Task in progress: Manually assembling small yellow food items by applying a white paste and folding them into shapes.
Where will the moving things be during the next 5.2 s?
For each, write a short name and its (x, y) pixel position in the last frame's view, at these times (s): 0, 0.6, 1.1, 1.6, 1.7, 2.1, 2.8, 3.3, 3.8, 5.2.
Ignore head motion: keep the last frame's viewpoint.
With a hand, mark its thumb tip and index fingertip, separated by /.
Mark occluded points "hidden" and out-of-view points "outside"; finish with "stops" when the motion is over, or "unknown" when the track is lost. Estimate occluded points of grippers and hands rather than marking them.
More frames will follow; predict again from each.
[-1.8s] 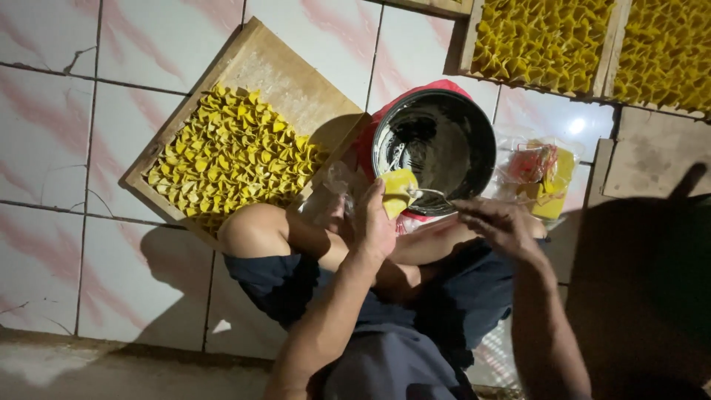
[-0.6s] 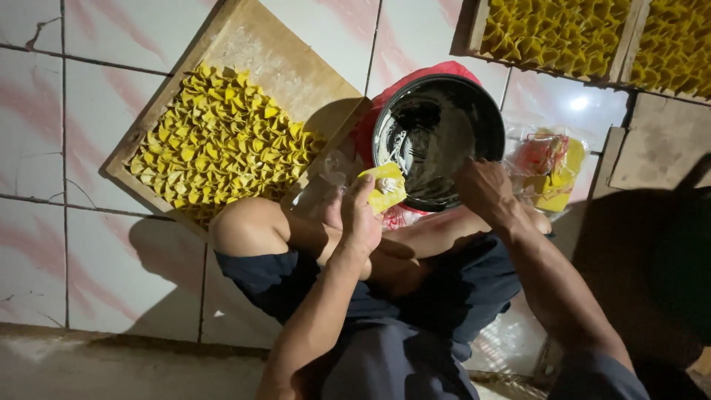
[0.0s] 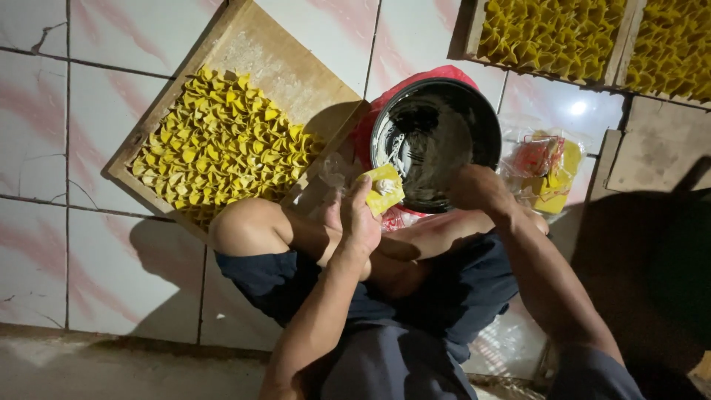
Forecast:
metal fork: (449, 189) (442, 205) (453, 211) (472, 208) (478, 197) (473, 208) (472, 214) (462, 201) (458, 197) (443, 175)
yellow dumpling wrapper: (383, 188) (395, 189) (393, 191) (426, 224) (432, 222) (437, 230) (429, 241) (429, 235) (424, 239) (224, 68)
left hand: (369, 173)/(370, 172) (373, 172)/(385, 165) (366, 178)/(379, 172) (422, 217)/(432, 218) (426, 238)/(427, 217) (433, 236)/(433, 234) (426, 245)/(426, 242) (421, 239)/(422, 238) (419, 241)/(436, 232) (214, 75)/(216, 56)
right hand: (453, 191)/(457, 196) (450, 229)/(448, 211) (461, 227)/(462, 212) (445, 219)/(458, 225) (449, 219)/(456, 209) (444, 229)/(446, 221) (434, 240)/(447, 226) (441, 233)/(457, 197) (433, 231)/(450, 198) (436, 196)/(442, 186)

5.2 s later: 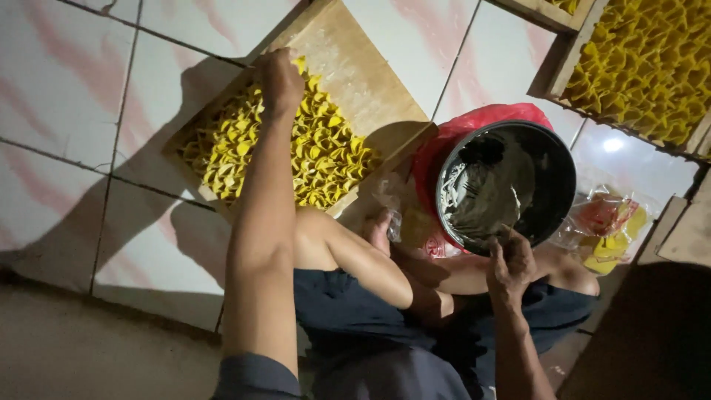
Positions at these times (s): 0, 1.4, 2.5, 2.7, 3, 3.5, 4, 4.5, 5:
metal fork: (509, 220) (551, 251) (534, 255) (498, 255) (473, 262) (492, 270) (530, 234) (520, 232) (515, 241)
yellow dumpling wrapper: hidden hidden (424, 254) (441, 254) (444, 260) (398, 250) (425, 261) (444, 256) (447, 255)
yellow dumpling wrapper: hidden hidden hidden hidden (457, 266) (480, 284) (450, 281) hidden hidden
left hand: (288, 71)/(293, 52) (423, 247)/(419, 247) (423, 246)/(417, 245) (433, 260)/(429, 255) (440, 269)/(439, 263) (375, 235)/(396, 235) (435, 255)/(423, 248) (448, 249)/(437, 250) (447, 237)/(439, 237)
right hand: (497, 240)/(504, 231) (529, 266)/(535, 255) (512, 270)/(514, 261) (480, 272)/(485, 263) (449, 277)/(457, 273) (464, 293)/(471, 289) (542, 249)/(531, 242) (537, 227)/(535, 233) (516, 240)/(517, 237)

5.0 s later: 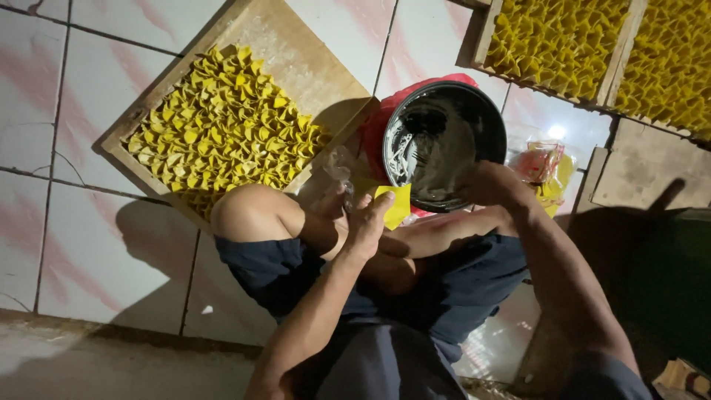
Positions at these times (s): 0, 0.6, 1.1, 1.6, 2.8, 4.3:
metal fork: (458, 191) (451, 204) (460, 211) (479, 186) (453, 196) (490, 211)
yellow dumpling wrapper: (393, 204) (412, 192) (403, 184) (415, 203) (389, 191) (448, 223)
left hand: (389, 185)/(385, 191) (396, 169)/(401, 174) (375, 166)/(385, 164) (398, 182)/(404, 187) (373, 171)/(372, 179) (435, 236)/(435, 218)
right hand: (458, 190)/(459, 188) (459, 230)/(458, 213) (467, 234)/(466, 221) (478, 211)/(476, 186) (475, 196)/(466, 193) (458, 225)/(466, 212)

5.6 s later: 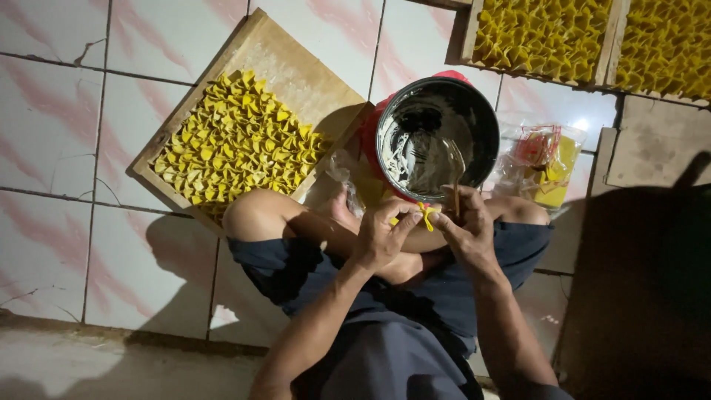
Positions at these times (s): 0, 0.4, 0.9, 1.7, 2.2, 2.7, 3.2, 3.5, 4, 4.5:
metal fork: (457, 180) (454, 182) (460, 168) (446, 164) (447, 163) (446, 166) (444, 161) (454, 163) (484, 167) (431, 188)
yellow dumpling wrapper: (427, 216) (429, 229) (400, 204) (230, 91) (234, 68) (243, 82) hidden hidden hidden hidden
yellow dumpling wrapper: hidden hidden hidden hidden hidden hidden hidden hidden (386, 203) (397, 219)
left hand: (420, 213)/(422, 209) (418, 225)/(439, 221) (402, 209)/(395, 201) (225, 97)/(225, 86) (228, 70)/(228, 60) (230, 87)/(223, 96) (297, 108)/(295, 105) (380, 200)/(376, 195) (387, 205)/(381, 200) (392, 207)/(387, 202)
right hand: (429, 215)/(445, 186) (428, 220)/(445, 185) (445, 200)/(453, 180) (440, 192)/(452, 170) (439, 187)/(446, 175) (439, 190)/(446, 178) (439, 177)/(442, 172) (446, 181)/(449, 173) (480, 189)/(478, 178) (415, 214)/(415, 211)

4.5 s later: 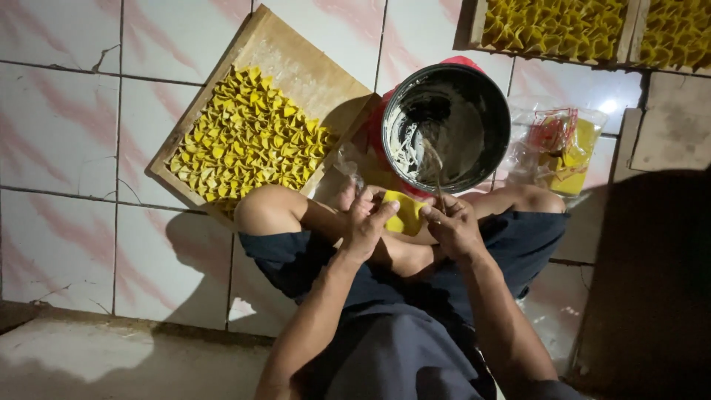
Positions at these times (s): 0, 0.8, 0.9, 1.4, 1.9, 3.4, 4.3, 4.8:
metal fork: (438, 180) (439, 182) (434, 183) (473, 170) (440, 159) (467, 161) (460, 175) (465, 167)
yellow dumpling wrapper: (403, 212) (408, 202) (409, 200) (357, 185) (352, 181) (384, 171) (410, 168) (413, 175)
yellow dumpling wrapper: hidden hidden hidden (416, 197) (372, 203) hidden hidden hidden
left hand: (398, 201)/(393, 195) (405, 210)/(410, 207) (403, 209)/(408, 206) (329, 180)/(344, 171) (332, 174)/(342, 171) (371, 156)/(380, 161) (394, 156)/(394, 149) (392, 162)/(401, 156)
right hand: (421, 207)/(422, 204) (410, 207)/(412, 199) (402, 216)/(413, 199) (445, 194)/(449, 197) (446, 188)/(442, 169) (495, 168)/(484, 157) (478, 207)/(470, 189) (476, 187)/(472, 176)

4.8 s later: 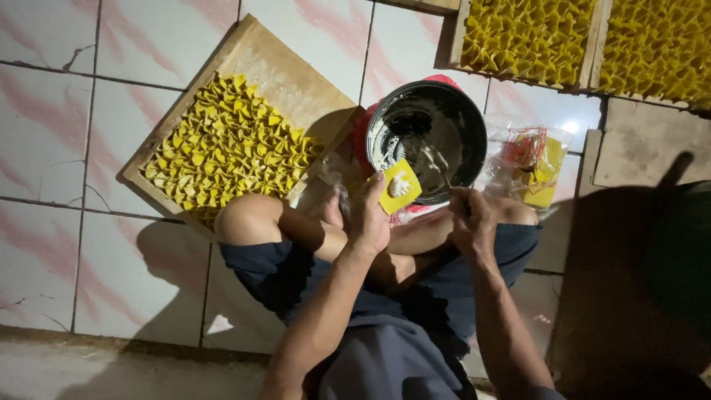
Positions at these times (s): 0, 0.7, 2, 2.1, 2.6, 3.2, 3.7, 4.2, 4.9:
metal fork: (447, 180) (469, 173) (469, 172) (470, 171) (470, 184) (462, 172) (450, 178) (461, 171) (429, 154)
yellow dumpling wrapper: (398, 187) (424, 195) (424, 205) (424, 206) (425, 209) (423, 215) (415, 198) (390, 195) (255, 93)
left hand: (379, 173)/(387, 168) (424, 224)/(414, 189) (420, 208)/(419, 202) (420, 208)/(418, 202) (419, 209)/(419, 207) (417, 216)/(433, 204) (410, 202)/(408, 192) (385, 201)/(391, 195) (249, 94)/(250, 86)
right hand: (457, 199)/(453, 188) (442, 199)/(450, 197) (434, 202)/(445, 188) (432, 202)/(444, 186) (431, 204)/(445, 184) (431, 204)/(444, 179) (422, 206)/(425, 197) (436, 199)/(439, 190) (438, 177)/(436, 158)

